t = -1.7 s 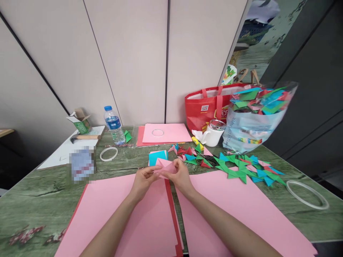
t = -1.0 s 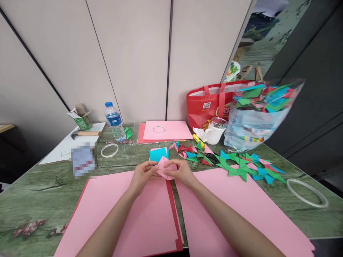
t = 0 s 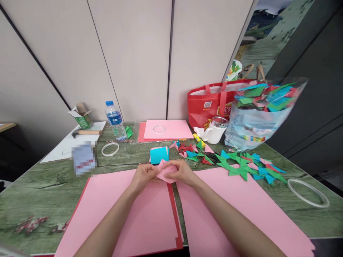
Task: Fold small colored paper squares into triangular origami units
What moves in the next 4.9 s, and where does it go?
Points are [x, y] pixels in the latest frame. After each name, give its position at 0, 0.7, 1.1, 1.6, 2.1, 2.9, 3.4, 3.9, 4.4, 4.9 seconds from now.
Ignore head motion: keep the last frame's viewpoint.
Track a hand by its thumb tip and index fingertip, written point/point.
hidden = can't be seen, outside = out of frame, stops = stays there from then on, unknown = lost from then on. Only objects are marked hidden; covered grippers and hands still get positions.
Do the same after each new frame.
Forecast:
small pink origami paper: [167, 171] [166, 172] [163, 176] [163, 177] [162, 175] [166, 169] stops
left hand: [161, 170]/[159, 174] [162, 171]/[159, 166] [160, 175]/[163, 167] [159, 178]/[163, 165] [158, 174]/[158, 160] [159, 169]/[162, 166] [163, 173]/[163, 167] stops
right hand: [166, 175]/[161, 168] [165, 177]/[161, 170] [163, 180]/[160, 172] [162, 182]/[156, 171] [162, 180]/[155, 166] [165, 175]/[161, 161] [165, 173]/[162, 160] stops

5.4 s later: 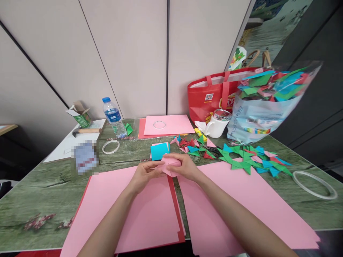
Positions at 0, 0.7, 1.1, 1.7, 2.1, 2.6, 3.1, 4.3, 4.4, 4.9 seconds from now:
small pink origami paper: [170, 165] [167, 162] [167, 161] [165, 160] [163, 163] [161, 164] [160, 164] [160, 159] stops
left hand: [162, 170]/[165, 163] [161, 167]/[162, 161] [160, 167]/[161, 160] [158, 165]/[159, 159] [157, 166]/[159, 162] [157, 165]/[159, 155] [157, 165]/[158, 158] [162, 170]/[160, 157] [161, 169]/[159, 156] [160, 167]/[157, 155]
right hand: [168, 168]/[163, 156] [165, 171]/[166, 150] [166, 171]/[165, 153] [165, 172]/[164, 162] [173, 174]/[167, 154] [168, 162]/[165, 160] [168, 173]/[162, 168] [164, 165]/[167, 166] stops

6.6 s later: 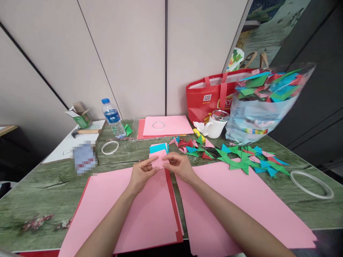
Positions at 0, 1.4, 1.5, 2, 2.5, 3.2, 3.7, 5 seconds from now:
small pink origami paper: [159, 159] [158, 159] [157, 159] [157, 159] [156, 159] [161, 164] [165, 168] [161, 164]
left hand: [161, 169]/[159, 157] [159, 168]/[156, 156] [159, 168]/[156, 156] [159, 168]/[159, 160] [159, 168]/[160, 161] [162, 172]/[164, 164] [165, 176]/[169, 169] [158, 165]/[154, 159]
right hand: [164, 165]/[162, 160] [166, 167]/[162, 160] [166, 167]/[163, 161] [165, 166]/[162, 162] [165, 164]/[166, 160] [167, 161]/[167, 155] [167, 159]/[171, 163] [165, 164]/[164, 159]

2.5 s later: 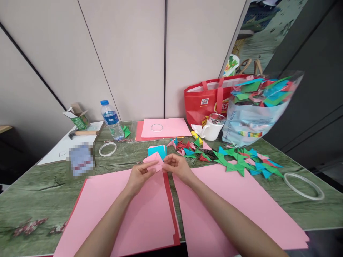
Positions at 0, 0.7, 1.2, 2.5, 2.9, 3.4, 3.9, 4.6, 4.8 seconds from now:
small pink origami paper: [154, 161] [159, 166] [163, 170] [159, 166] [159, 165] [159, 164] [158, 162] stops
left hand: [157, 170]/[158, 163] [160, 174]/[162, 166] [163, 178]/[167, 171] [156, 166]/[153, 161] [158, 169]/[155, 164] [158, 169]/[156, 164] [154, 167]/[156, 163] [155, 168]/[157, 163] [156, 170]/[158, 165]

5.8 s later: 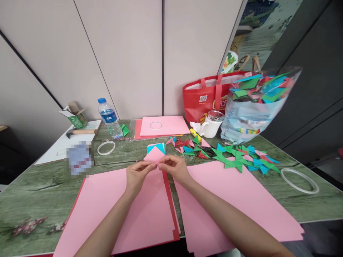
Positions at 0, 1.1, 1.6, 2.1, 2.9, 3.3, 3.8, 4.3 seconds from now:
small pink origami paper: [155, 156] [157, 159] [155, 159] [158, 162] [158, 163] [159, 166] [156, 164] [157, 163]
left hand: [155, 166]/[154, 164] [157, 166]/[152, 156] [156, 166]/[154, 159] [157, 167]/[152, 156] [157, 166]/[153, 159] stops
right hand: [160, 166]/[160, 163] [159, 165]/[162, 157] [159, 167]/[162, 159] [161, 168]/[160, 160] [161, 166]/[158, 166] [159, 168]/[159, 168] [159, 169]/[158, 165] [160, 167]/[158, 160]

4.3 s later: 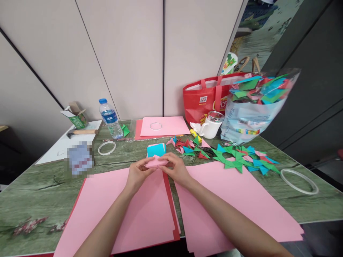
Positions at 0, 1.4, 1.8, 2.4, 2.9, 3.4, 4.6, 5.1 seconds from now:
left hand: [157, 168]/[155, 158] [161, 171]/[161, 174] [159, 169]/[159, 171] [157, 167]/[156, 167] [158, 166]/[159, 167] [157, 165]/[158, 169] [163, 170]/[161, 177] [162, 171]/[160, 177]
right hand: [160, 167]/[158, 160] [162, 163]/[164, 160] [160, 165]/[159, 163] [159, 168]/[154, 163] [159, 168]/[157, 165] [160, 165]/[160, 165] [160, 167]/[159, 168] [159, 167]/[161, 168]

